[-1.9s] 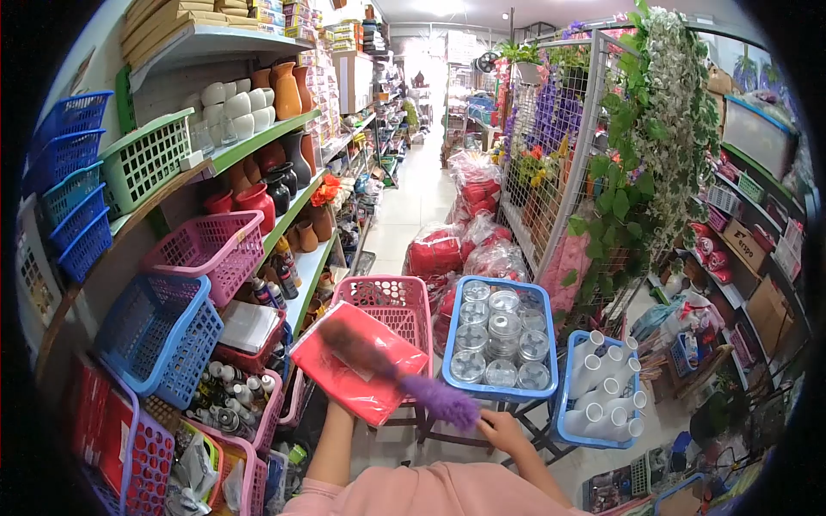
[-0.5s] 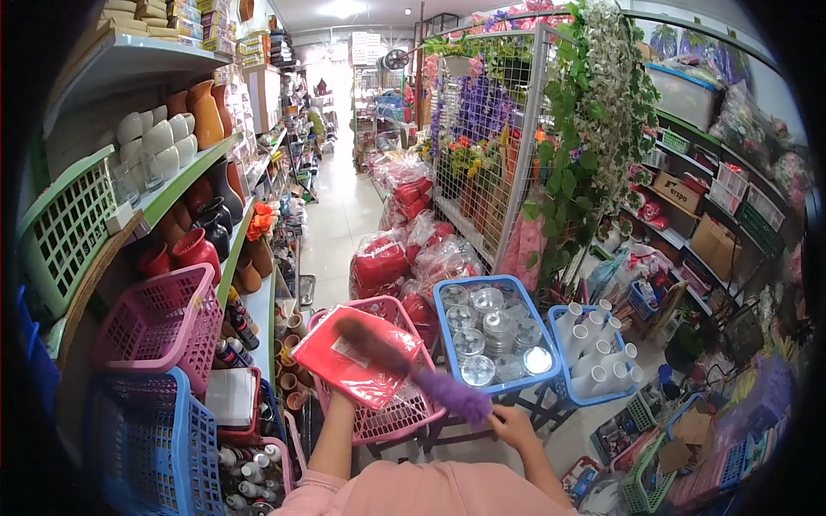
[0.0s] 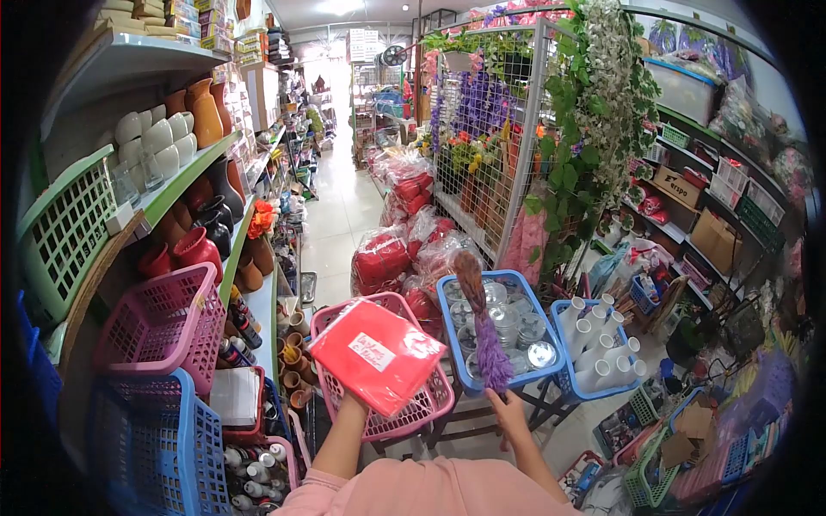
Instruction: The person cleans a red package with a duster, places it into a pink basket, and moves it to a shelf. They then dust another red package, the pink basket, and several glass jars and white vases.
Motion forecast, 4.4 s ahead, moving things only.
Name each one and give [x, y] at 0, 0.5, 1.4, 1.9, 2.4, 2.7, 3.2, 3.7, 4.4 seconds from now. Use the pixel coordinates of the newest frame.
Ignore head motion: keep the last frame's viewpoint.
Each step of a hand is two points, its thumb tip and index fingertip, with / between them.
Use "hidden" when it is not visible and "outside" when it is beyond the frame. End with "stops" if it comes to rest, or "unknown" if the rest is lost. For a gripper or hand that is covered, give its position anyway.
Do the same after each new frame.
purple and brown feather duster: [484, 322] [500, 256] [379, 369] [425, 334] [390, 381] [372, 373] [391, 364] [389, 382] [384, 396]
right hand: [491, 394]/[492, 398] [470, 354]/[473, 342] [464, 412]/[464, 404] [489, 395]/[487, 389] [480, 402]/[476, 396] [465, 397]/[465, 393] [473, 400]/[472, 393] [475, 414]/[473, 409] [471, 421]/[467, 417]

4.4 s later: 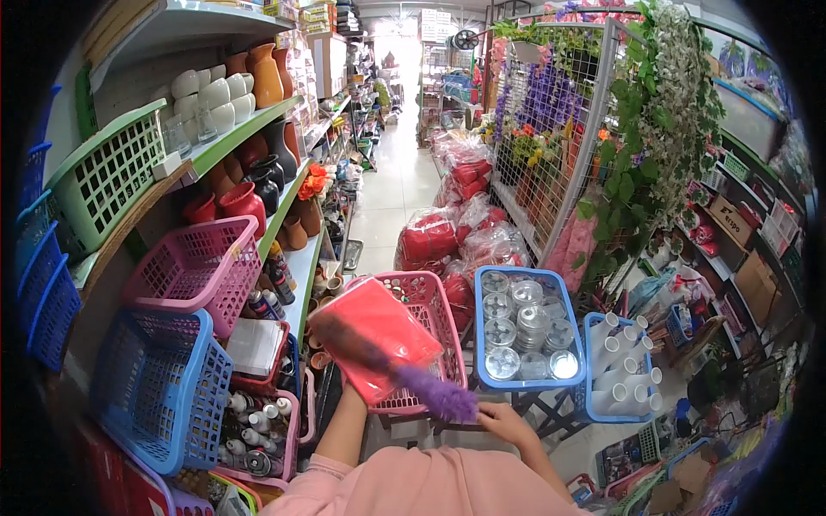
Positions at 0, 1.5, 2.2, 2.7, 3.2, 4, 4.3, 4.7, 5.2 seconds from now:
red plastic-wrapped package: hidden [383, 339] [378, 343] [335, 378] [326, 422] outside hidden outside outside
purple and brown feather duster: [396, 372] [442, 338] [437, 313] [385, 326] stops
right hand: [475, 416]/[473, 411] [483, 408]/[487, 404] [480, 377]/[485, 378] [438, 354]/[445, 346] [410, 403]/[403, 360] [282, 495]/[265, 488] [137, 487]/[130, 480] [138, 501]/[128, 481] outside/[158, 498]

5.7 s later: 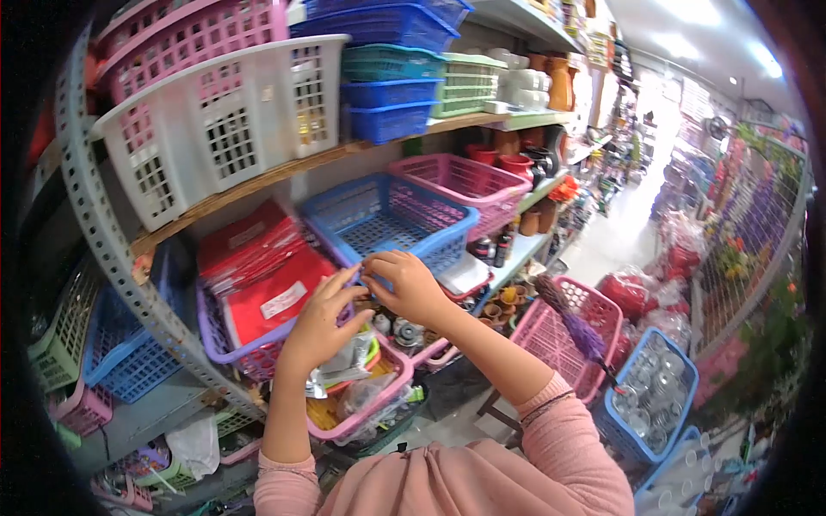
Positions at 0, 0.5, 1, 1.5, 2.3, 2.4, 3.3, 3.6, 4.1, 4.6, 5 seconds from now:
purple and brown feather duster: [572, 321] [572, 321] [575, 321] [563, 322] [674, 410] [678, 429] [679, 435] [678, 449] [682, 447] [649, 437] [655, 445]
clear glass jar: [668, 416] [668, 416] [668, 416] [668, 416] [668, 416] [668, 416] [668, 416] [667, 413] [691, 393] [673, 371] [668, 367]
left hand: [368, 315]/[364, 290] [545, 368]/[551, 352] [575, 362]/[579, 357] [573, 336]/[570, 331] [636, 377]/[643, 372] [644, 383]/[652, 371] [665, 435]/[681, 409] [663, 430]/[682, 403] [694, 383]/[694, 386] [675, 354]/[680, 363] [672, 360]/[674, 367]
right hand: [369, 282]/[370, 273] [584, 351]/[589, 349] [606, 379]/[608, 380] [596, 359]/[605, 353] [633, 453]/[643, 453] [629, 468]/[638, 468] [651, 488]/[660, 484] [648, 499]/[657, 495] [649, 500]/[654, 497] [652, 495]/[654, 493] [663, 502]/[667, 500]

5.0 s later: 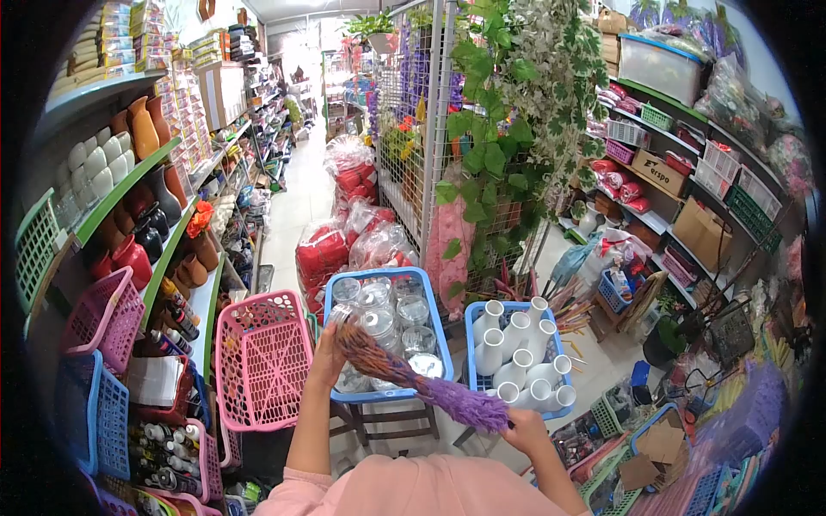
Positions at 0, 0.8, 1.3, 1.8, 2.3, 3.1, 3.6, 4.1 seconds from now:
purple and brown feather duster: [423, 383] [431, 389] [434, 364] [413, 386] [411, 385] [430, 371] [435, 383] [460, 372]
clear glass jar: [346, 324] [350, 323] [351, 321] [326, 322] [325, 324] [351, 343] [354, 360] [387, 357]
left hand: [332, 323]/[354, 316] [334, 327]/[358, 319] [334, 325]/[346, 314] [307, 328]/[325, 312] [299, 328]/[319, 310] [369, 348]/[363, 327] [369, 373]/[364, 342] [402, 375]/[394, 338]
right hand: [495, 420]/[499, 411] [501, 430]/[503, 419] [496, 424]/[501, 410] [487, 427]/[488, 414] [475, 429]/[479, 419] [509, 410]/[512, 402] [503, 423]/[505, 413] [511, 424]/[513, 412]

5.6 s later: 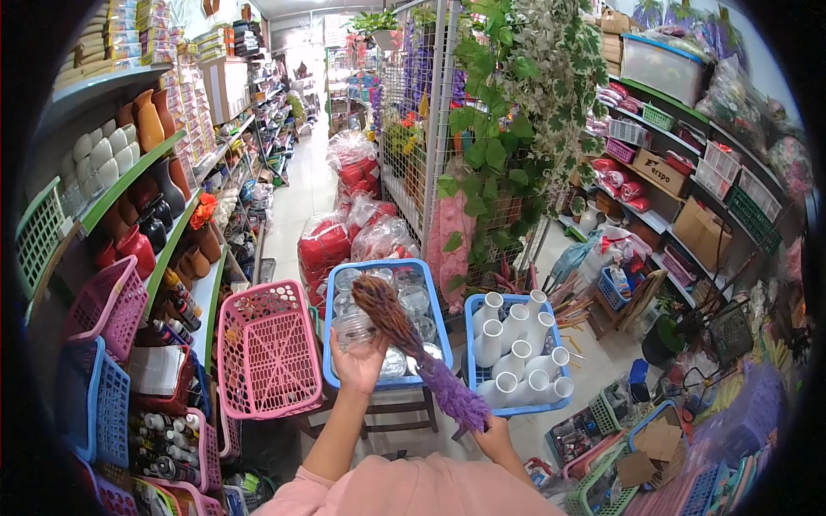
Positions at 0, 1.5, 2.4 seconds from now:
purple and brown feather duster: [423, 360] [405, 363] [383, 379]
clear glass jar: [356, 330] [372, 344] [350, 341]
left hand: [330, 327]/[361, 311] [347, 335]/[384, 332] [325, 350]/[361, 343]

